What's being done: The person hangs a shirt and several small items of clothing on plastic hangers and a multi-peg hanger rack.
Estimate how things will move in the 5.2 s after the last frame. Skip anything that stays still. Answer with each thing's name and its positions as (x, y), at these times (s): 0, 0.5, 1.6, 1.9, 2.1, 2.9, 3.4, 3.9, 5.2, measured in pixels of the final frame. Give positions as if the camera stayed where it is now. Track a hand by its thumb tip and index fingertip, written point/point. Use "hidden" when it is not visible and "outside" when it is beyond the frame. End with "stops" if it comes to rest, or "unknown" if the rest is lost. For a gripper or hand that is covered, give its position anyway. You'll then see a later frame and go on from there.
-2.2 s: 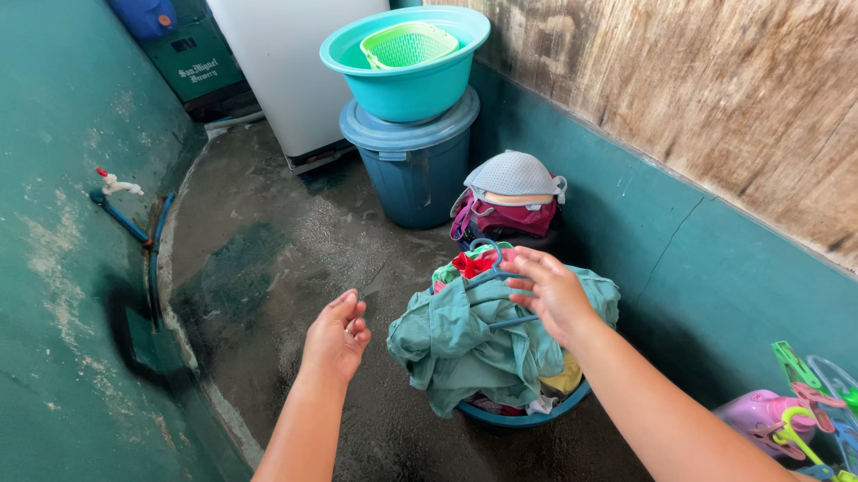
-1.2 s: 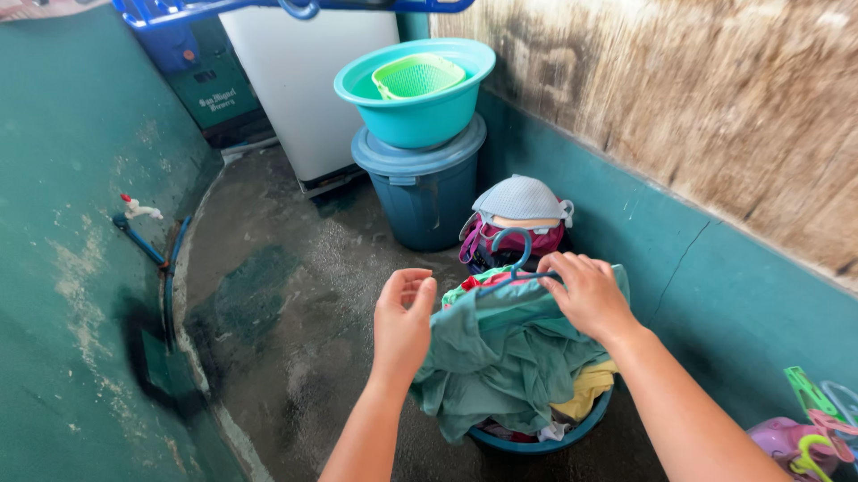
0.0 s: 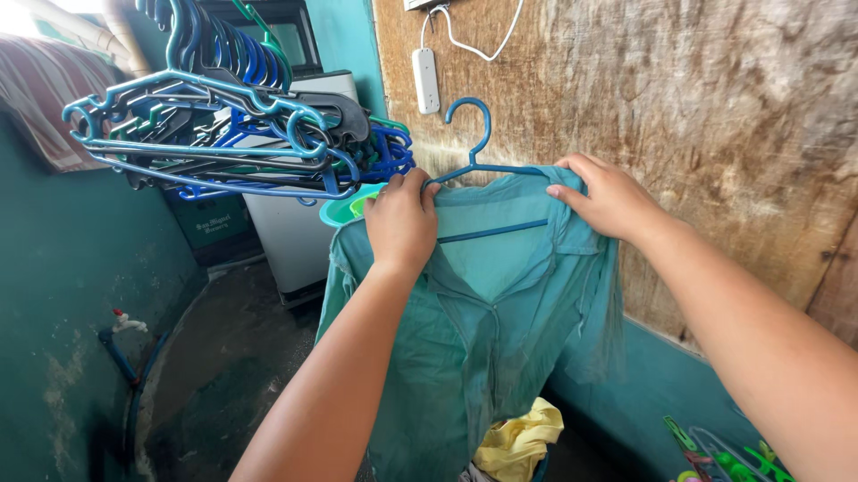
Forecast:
teal shirt on blue hanger: (476, 328) (546, 265) (611, 150) (608, 156) (606, 159) (475, 217) stops
left hand: (434, 186)/(425, 185) (486, 118)/(474, 119) outside outside outside (562, 168)/(561, 160) (466, 360)/(472, 354) (430, 367)/(436, 365) outside
right hand: (549, 191)/(556, 170) (614, 112)/(636, 92) outside outside outside (579, 150)/(573, 121) (483, 350)/(474, 336) (457, 389)/(448, 376) outside/(803, 475)

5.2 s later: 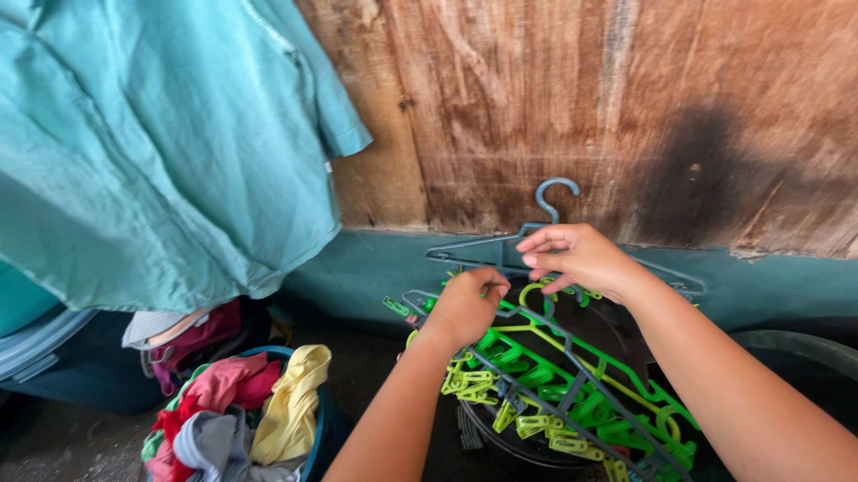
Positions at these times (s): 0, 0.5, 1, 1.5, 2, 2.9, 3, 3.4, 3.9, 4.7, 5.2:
grey multi-peg hanger: (550, 375) (610, 378) (633, 308) (515, 273) (232, 363) outside outside outside outside stops
pale lavender underwear: (210, 442) (210, 442) (210, 442) (210, 442) (210, 442) (210, 442) (210, 442) (210, 442) (210, 442) (315, 396) (231, 388)
left hand: (503, 289)/(505, 286) (556, 325)/(574, 307) (589, 265)/(586, 255) (474, 235)/(469, 220) (188, 353)/(181, 341) outside outside outside outside (112, 463)/(114, 442) (171, 435)/(172, 419)
right hand: (530, 261)/(522, 252) (644, 278)/(641, 276) (675, 227)/(691, 250) (560, 268)/(559, 256) (315, 309)/(317, 289) outside outside outside (18, 360)/outside (302, 390)/(330, 374) (196, 312)/(201, 314)

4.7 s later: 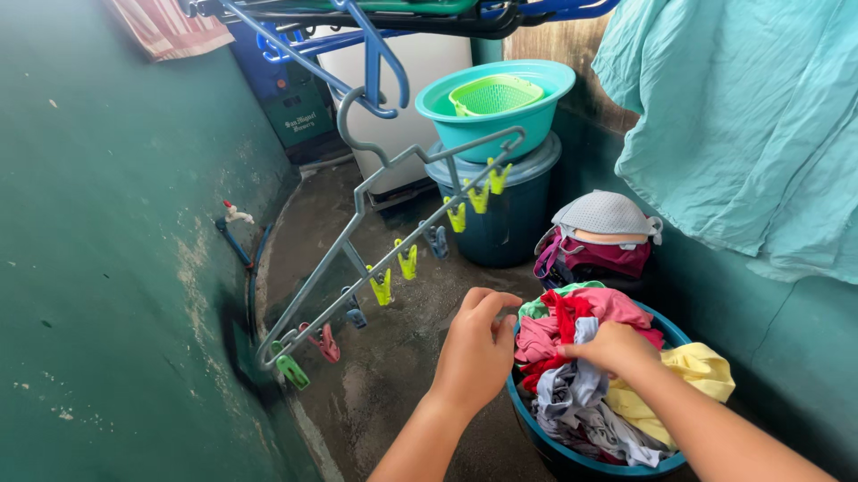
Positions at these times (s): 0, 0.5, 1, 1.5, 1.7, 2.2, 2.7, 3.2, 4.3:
grey multi-peg hanger: (389, 228) (389, 228) (389, 228) (389, 228) (389, 228) (389, 228) (389, 228) (389, 228) (404, 195)
pale lavender underwear: (576, 368) (592, 322) (606, 291) (565, 277) (520, 279) (523, 303) (487, 298) (475, 321) (434, 401)
left hand: (513, 320)/(519, 304) (530, 325)/(529, 312) (565, 304)/(564, 289) (579, 307)/(499, 275) (519, 342)/(472, 320) (450, 278)/(487, 260) (395, 323)/(416, 291) (364, 325)/(382, 331) (365, 336)/(350, 321)
right hand: (569, 355)/(602, 360) (586, 235)/(579, 238) (622, 188)/(583, 163) (579, 230)/(541, 187) (545, 241)/(532, 188) (581, 256)/(574, 285) (552, 264)/(525, 266) (548, 251)/(528, 248) (426, 324)/(423, 319)

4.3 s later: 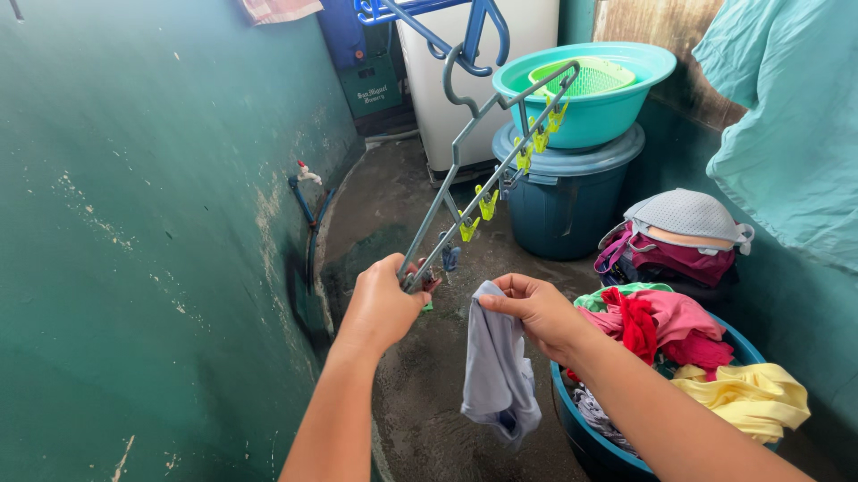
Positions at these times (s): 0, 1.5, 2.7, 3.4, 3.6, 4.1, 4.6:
grey multi-peg hanger: (483, 167) (585, 154) (525, 135) (548, 126) (538, 103) (508, 144) (502, 149)
pale lavender underwear: (499, 364) (506, 355) (557, 365) stops
left hand: (427, 299)/(413, 283) (463, 275)/(465, 266) (484, 248)/(490, 241) (523, 220)/(507, 195) (548, 164)/(557, 162) (480, 63)/(471, 58) (482, 110)/(476, 46)
right hand: (484, 297)/(481, 294) (496, 292)/(487, 287) (592, 305)/(588, 299) (610, 199)/(592, 199) (658, 137)/(605, 156) (554, 151)/(534, 147) (478, 204)/(467, 179)

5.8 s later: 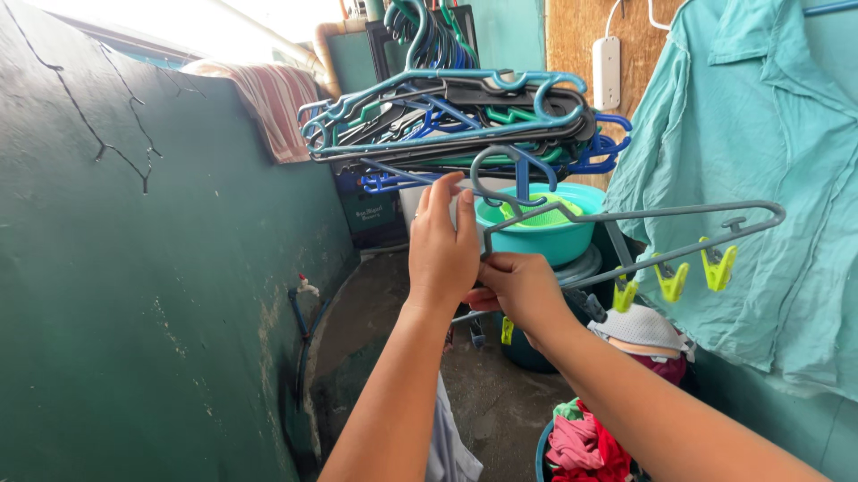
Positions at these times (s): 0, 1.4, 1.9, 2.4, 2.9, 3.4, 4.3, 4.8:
grey multi-peg hanger: (563, 254) (484, 72) (496, 82) (483, 75) (476, 223) stops
left hand: (467, 192)/(461, 177) (405, 80)/(413, 111) (426, 74)/(426, 97) (411, 117)/(406, 106) (447, 243)/(449, 242) (482, 261)/(486, 264) (541, 363)/(539, 369) (549, 413)/(557, 423)
right hand: (475, 262)/(465, 276) (401, 152)/(379, 141) (401, 142)/(381, 123) (431, 164)/(416, 117) (531, 258)/(522, 240) (585, 349)/(575, 341) (628, 411)/(619, 401) (641, 474)/(640, 423)

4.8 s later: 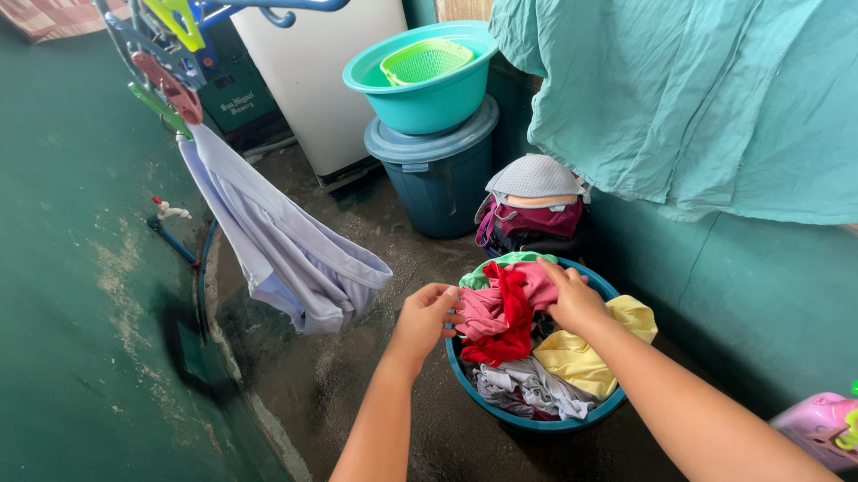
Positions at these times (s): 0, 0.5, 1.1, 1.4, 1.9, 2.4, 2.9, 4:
pink underwear: (539, 283) (537, 280) (559, 379) (569, 301) (543, 283) (488, 286) (553, 295) (394, 302)
red underwear: (508, 316) (497, 311) (515, 322) (522, 318) (525, 374) (527, 369) (513, 360) (513, 360)
left hand: (452, 289)/(463, 295) (504, 349)/(486, 317) (526, 365)/(516, 332) (514, 354)/(504, 340) (512, 297)/(503, 251) (439, 238)/(440, 215) (390, 236)/(384, 200) (379, 240)/(371, 224)
right hand: (548, 311)/(545, 268) (528, 236)/(545, 243) (541, 352)/(554, 324) (552, 282)/(549, 263) (550, 208)/(545, 201) (507, 220)/(492, 218) (558, 167)/(521, 186) (582, 327)/(582, 311)

